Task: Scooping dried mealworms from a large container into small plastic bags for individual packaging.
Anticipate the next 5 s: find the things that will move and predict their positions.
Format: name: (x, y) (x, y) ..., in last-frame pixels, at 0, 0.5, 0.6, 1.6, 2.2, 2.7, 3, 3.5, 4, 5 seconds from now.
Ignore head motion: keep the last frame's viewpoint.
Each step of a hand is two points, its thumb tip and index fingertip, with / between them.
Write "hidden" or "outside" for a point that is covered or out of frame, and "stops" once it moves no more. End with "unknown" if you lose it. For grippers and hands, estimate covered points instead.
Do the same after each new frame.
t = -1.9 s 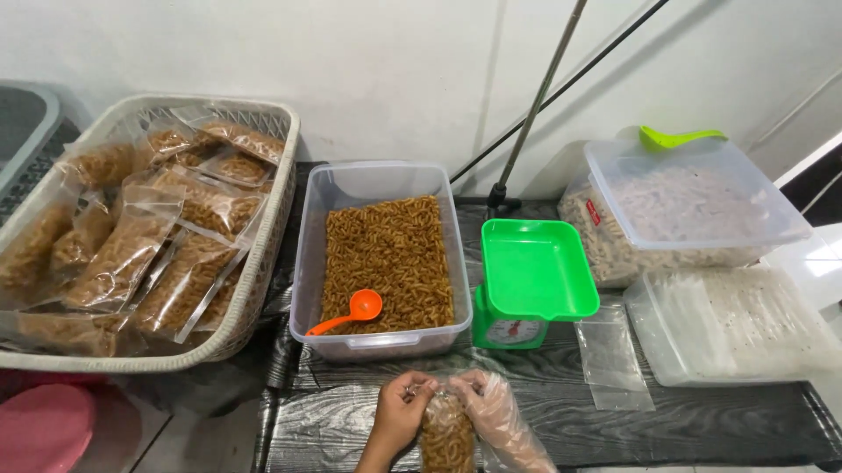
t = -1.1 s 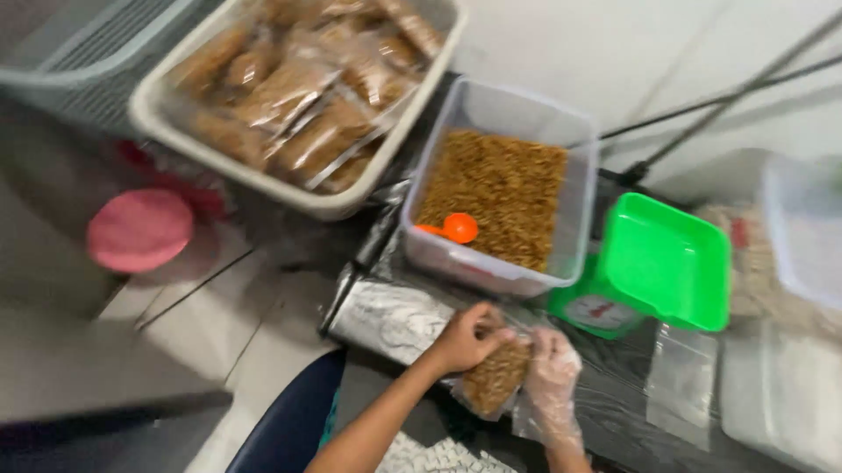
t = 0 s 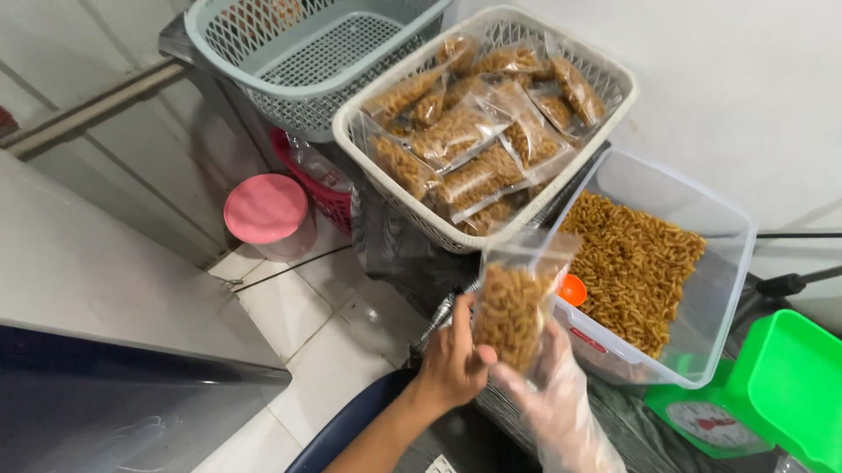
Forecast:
clear bag filled with mealworms: (517, 305) (503, 75) stops
left hand: (487, 357)/(484, 297) (469, 280)/(429, 237) (466, 282)/(431, 241) (568, 386)/(554, 391) (590, 396)/(573, 400) (586, 403)/(569, 403) (587, 402)/(568, 403) (588, 405)/(575, 401) (590, 407)/(576, 404) outside
right hand: (495, 367)/(529, 308) (482, 151)/(544, 108) (482, 170)/(538, 122) (617, 419)/(612, 424) (602, 411)/(611, 419) (599, 409)/(607, 415) (602, 408)/(611, 415) (607, 423)/(623, 431) outside outside

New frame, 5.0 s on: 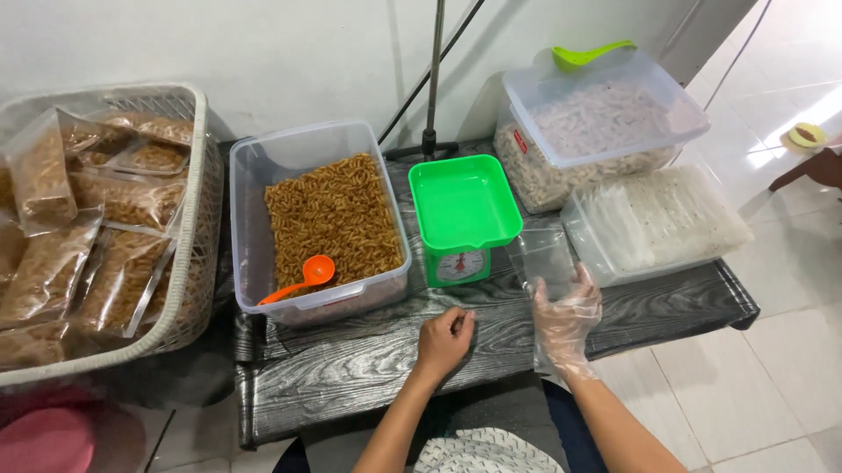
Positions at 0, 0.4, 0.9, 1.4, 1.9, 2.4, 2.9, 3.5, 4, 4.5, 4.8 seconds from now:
empty clear zip bag: (550, 267) (545, 283) (447, 348) (397, 358) (405, 363) (391, 375) (387, 341) (387, 345) (387, 349) stops
left hand: (473, 318)/(468, 325) (473, 320)/(469, 321) (429, 340)/(422, 353) (410, 374)/(368, 329) (428, 387)/(392, 328) (437, 397)/(425, 353) (365, 359)/(325, 331) (354, 355)/(329, 338) (348, 359)/(331, 344) (350, 359)/(331, 357) (344, 357)/(343, 359)
right hand: (541, 286)/(580, 265) (551, 302)/(548, 308) (456, 335)/(459, 327) (409, 359)/(411, 359) (413, 364)/(409, 341) (410, 391)/(407, 384) (416, 353)/(409, 339) (418, 359)/(411, 344) (419, 360)/(411, 345) (422, 363)/(411, 347) (420, 367)/(410, 348)

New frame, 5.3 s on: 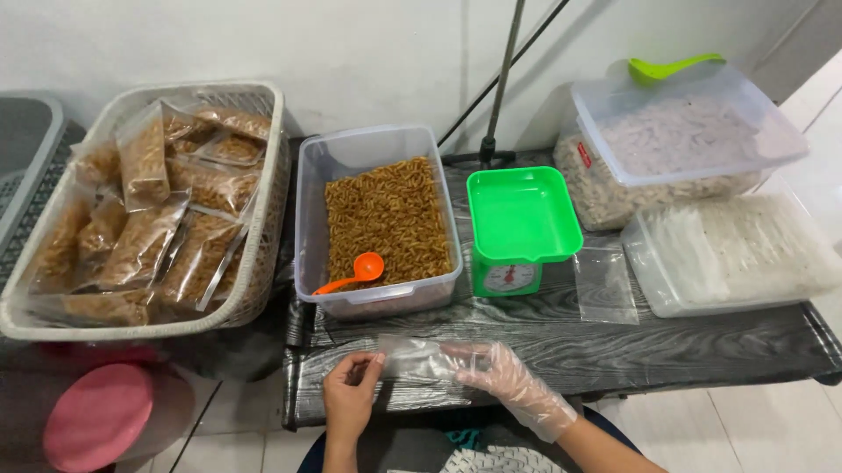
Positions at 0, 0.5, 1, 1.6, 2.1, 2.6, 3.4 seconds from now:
empty clear zip bag: (424, 359) (423, 364) (415, 356) (418, 358) (395, 328) (405, 208) (394, 213)
orange plastic scoop: (362, 271) (362, 271) (362, 271) (362, 271) (362, 271) (362, 271) (356, 230)
left hand: (380, 357)/(381, 359) (382, 367)/(371, 382) (375, 359)/(371, 357) (435, 374)/(414, 337) (432, 373)/(367, 281) (365, 239)/(346, 212) (330, 244)/(337, 239)
right hand: (451, 374)/(441, 347) (453, 371)/(441, 347) (448, 366)/(444, 337) (413, 367)/(406, 355) (421, 390)/(405, 247) (368, 241)/(392, 184) (372, 248)/(395, 195)

